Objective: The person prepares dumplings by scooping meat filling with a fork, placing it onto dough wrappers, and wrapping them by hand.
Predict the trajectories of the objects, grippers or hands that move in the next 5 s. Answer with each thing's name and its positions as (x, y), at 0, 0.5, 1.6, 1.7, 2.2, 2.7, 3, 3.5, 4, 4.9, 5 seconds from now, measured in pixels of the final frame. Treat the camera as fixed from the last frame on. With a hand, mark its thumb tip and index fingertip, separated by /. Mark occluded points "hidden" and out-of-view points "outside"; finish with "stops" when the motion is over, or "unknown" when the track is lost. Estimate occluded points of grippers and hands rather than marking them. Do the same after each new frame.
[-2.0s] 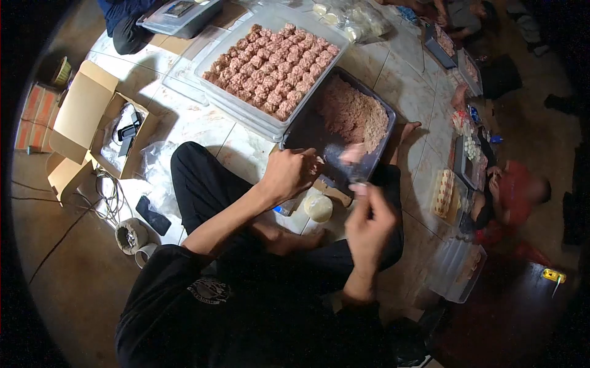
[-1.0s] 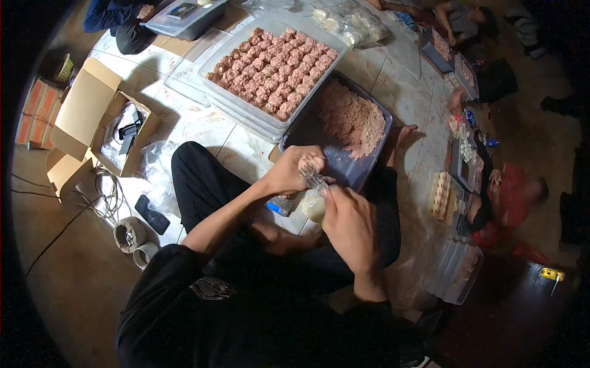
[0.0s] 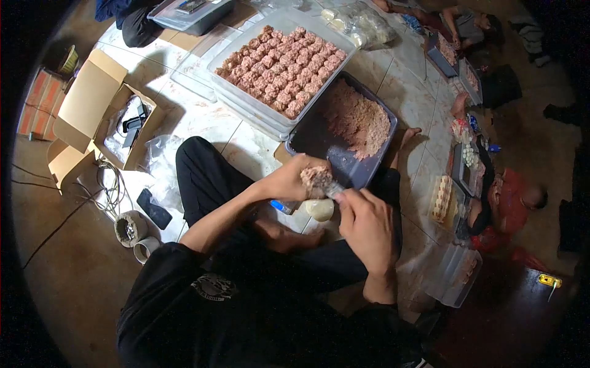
metal fork with blue handle: (331, 188) (330, 189) (325, 182) (328, 184) (346, 174) (325, 165) (334, 164) stops
open-top meat dumpling: (313, 176) (317, 171) (307, 167) (308, 173) (297, 151) (270, 150) (280, 168) (258, 171) (276, 157) (285, 11) (283, 23)
open-top meat dumpling: (287, 191) (287, 191) (287, 191) (287, 191) (287, 191) (287, 191) (291, 134) (302, 31) (276, 28) (280, 30) (280, 30)
left hand: (327, 196)/(319, 185) (325, 187)/(320, 176) (311, 181)/(308, 175) (314, 181)/(310, 173) (316, 152)/(300, 151) (289, 152)/(269, 152) (293, 175)/(277, 175) (275, 161)/(262, 165) (291, 155)/(279, 154) (258, 146)/(260, 148) (247, 142)/(250, 146)
right hand: (344, 202)/(348, 201) (345, 203)/(348, 203) (336, 185)/(341, 187) (338, 189)/(343, 193) (354, 187)/(350, 188) (323, 156)/(325, 152) (278, 191)/(280, 180) (290, 35)/(297, 29) (266, 20)/(281, 25) (278, 10)/(282, 12) (275, 11)/(282, 20)

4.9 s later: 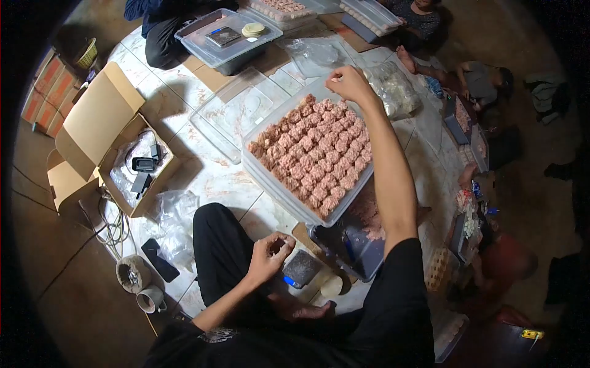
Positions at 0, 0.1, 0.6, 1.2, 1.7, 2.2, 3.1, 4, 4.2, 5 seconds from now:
metal fork with blue handle: (348, 244) (348, 244) (348, 244) (345, 231) (377, 240) (386, 240) (375, 277) (342, 280) (355, 260) (359, 294)
open-top meat dumpling: (334, 83) (325, 92) (337, 109) stops
round dough wrapper with meat filling: hidden hidden hidden hidden (329, 283) (332, 281) (329, 245) (319, 258) (334, 271) (349, 270)
left hand: (290, 243)/(290, 243) (279, 238)/(280, 239) (314, 264)/(308, 264) (329, 293)/(335, 290) (325, 297)/(333, 292) (329, 269)/(333, 270) (340, 241)/(339, 241) (306, 232)/(334, 247) (334, 249)/(344, 257) (365, 292)/(358, 272)
right hand: (328, 82)/(331, 84) (321, 78)/(326, 89) (362, 108)/(363, 100) (346, 233)/(347, 234) (381, 245)/(381, 243) (384, 243)/(380, 245) (378, 286)/(377, 280) (345, 288)/(348, 279) (343, 268)/(345, 268) (361, 294)/(363, 289)

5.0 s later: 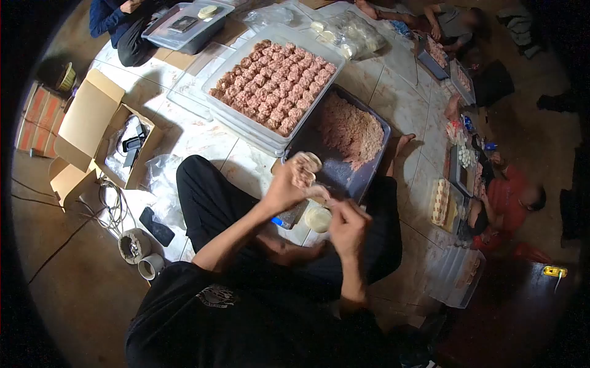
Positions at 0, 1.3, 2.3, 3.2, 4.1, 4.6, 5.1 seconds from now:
metal fork with blue handle: (327, 199) (331, 210) (323, 201) (321, 209) (328, 217) (352, 214) (383, 170)
round dough wrapper with meat filling: (305, 168) (310, 182) (312, 197) (312, 199) (292, 191) (290, 203) (293, 207)
round dough wrapper with meat filling: hidden hidden hidden hidden (317, 220) (348, 207) (295, 187)
left hand: (329, 191)/(317, 171) (328, 203)/(313, 185) (320, 209)/(316, 198) (326, 209)/(314, 200) (301, 200)/(295, 197) (287, 187)/(296, 191) (296, 179)/(300, 188)
right hand: (331, 200)/(332, 195) (331, 215)/(332, 210) (332, 209)/(341, 211) (330, 220)/(338, 219) (327, 218)/(330, 213) (345, 211)/(349, 212) (366, 154)/(365, 156)

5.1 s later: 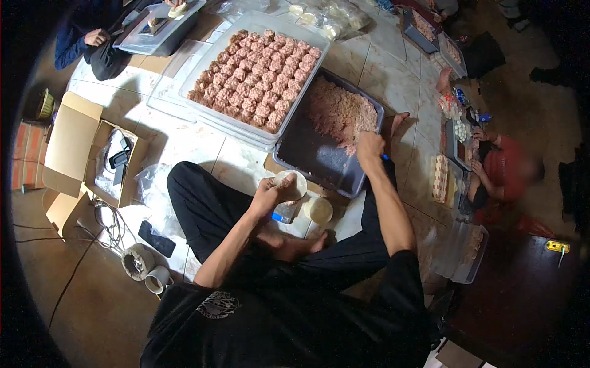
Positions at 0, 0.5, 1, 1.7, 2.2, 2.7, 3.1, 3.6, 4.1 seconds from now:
metal fork with blue handle: (380, 154) (330, 133) (328, 185) (310, 190) (345, 163) (334, 207) (347, 209) (347, 212) (348, 217)
round dough wrapper with meat filling: (290, 185) (277, 173) (299, 166) (291, 175) (313, 195) (314, 190) (305, 174) (316, 191) (311, 196)
left hand: (291, 177)/(296, 184) (269, 167)/(282, 164) (273, 150)/(304, 151) (271, 153)/(305, 163) (295, 163)/(316, 176) (328, 202)/(319, 187) (341, 208)/(327, 173) (333, 209)/(327, 191) (339, 218)/(322, 192)
right hand: (361, 139)/(360, 141) (333, 146)/(334, 140) (338, 195)/(339, 197) (320, 195)/(323, 195) (329, 183)/(332, 190) (330, 205)/(328, 205) (352, 215)/(350, 209) (351, 220)/(348, 218) (357, 229)/(353, 225)

